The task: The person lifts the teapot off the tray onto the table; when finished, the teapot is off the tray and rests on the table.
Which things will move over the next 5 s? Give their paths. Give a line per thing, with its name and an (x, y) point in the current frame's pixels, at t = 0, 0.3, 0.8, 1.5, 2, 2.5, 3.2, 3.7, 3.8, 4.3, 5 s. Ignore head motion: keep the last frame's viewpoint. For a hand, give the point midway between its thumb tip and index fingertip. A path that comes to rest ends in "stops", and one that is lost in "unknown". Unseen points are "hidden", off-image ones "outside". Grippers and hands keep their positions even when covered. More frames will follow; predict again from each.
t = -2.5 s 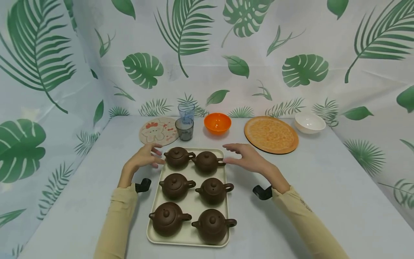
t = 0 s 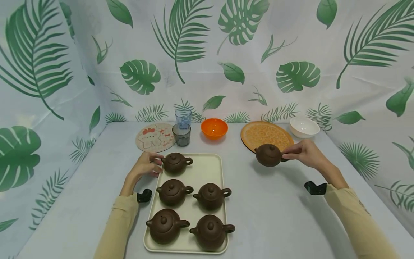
brown clay teapot: (268, 155) (282, 159) (289, 164) stops
brown clay teapot: (175, 163) (175, 163) (175, 163) (175, 163) (175, 163) (175, 163) (175, 163) (175, 164) (175, 164) (190, 157) (235, 156)
right hand: (289, 155) (302, 159) (308, 164) (307, 161) (267, 145) (215, 153) (195, 161) (193, 163) (194, 162) (209, 154) (253, 154)

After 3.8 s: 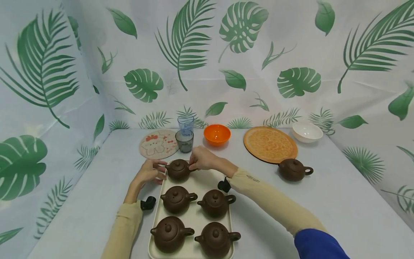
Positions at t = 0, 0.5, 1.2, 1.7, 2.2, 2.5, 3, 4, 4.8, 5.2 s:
brown clay teapot: (178, 170) (193, 162) (237, 161) (244, 166) stops
brown clay teapot: (215, 203) (215, 203) (215, 203) (215, 203) (215, 203) (215, 203) (215, 203) (214, 203) (254, 191) (285, 191)
right hand: (197, 168) (212, 159) (255, 158) (263, 163) (263, 163) (260, 157) (240, 174) (233, 199) (274, 187) (306, 189)

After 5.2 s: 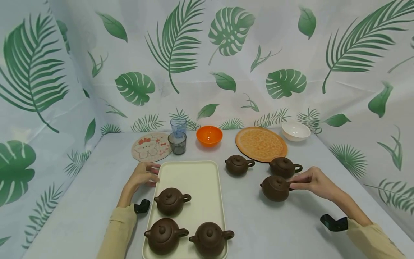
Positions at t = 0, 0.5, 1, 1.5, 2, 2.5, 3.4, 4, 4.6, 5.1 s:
brown clay teapot: (276, 188) (291, 191) stops
brown clay teapot: (169, 201) (169, 201) (169, 201) (169, 201) (169, 201) (169, 201) (169, 201) (170, 202) (201, 187) (231, 183)
right hand: (295, 185) (311, 189) (310, 189) (309, 183) (274, 170) (222, 185) (194, 199) (190, 197) (219, 182) (250, 180)

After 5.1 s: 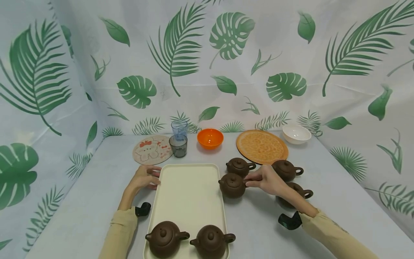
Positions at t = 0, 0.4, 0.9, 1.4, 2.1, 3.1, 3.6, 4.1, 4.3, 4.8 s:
brown clay teapot: (210, 242) (210, 242) (210, 242) (210, 242) (210, 242) (210, 242) (211, 242) (213, 241) (219, 234) (262, 229)
right hand: (251, 182) (256, 184) (257, 185) (256, 184) (243, 192) (230, 236) (230, 238) (232, 234) (240, 228) (283, 222)

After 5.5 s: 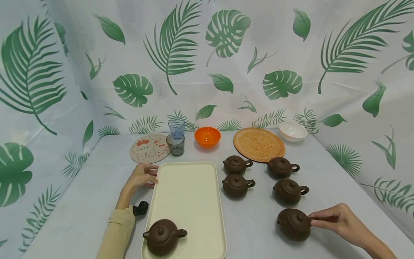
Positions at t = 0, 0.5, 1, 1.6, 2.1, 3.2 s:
right hand: (315, 219) (314, 219) (311, 213) (247, 210) (198, 229) unknown

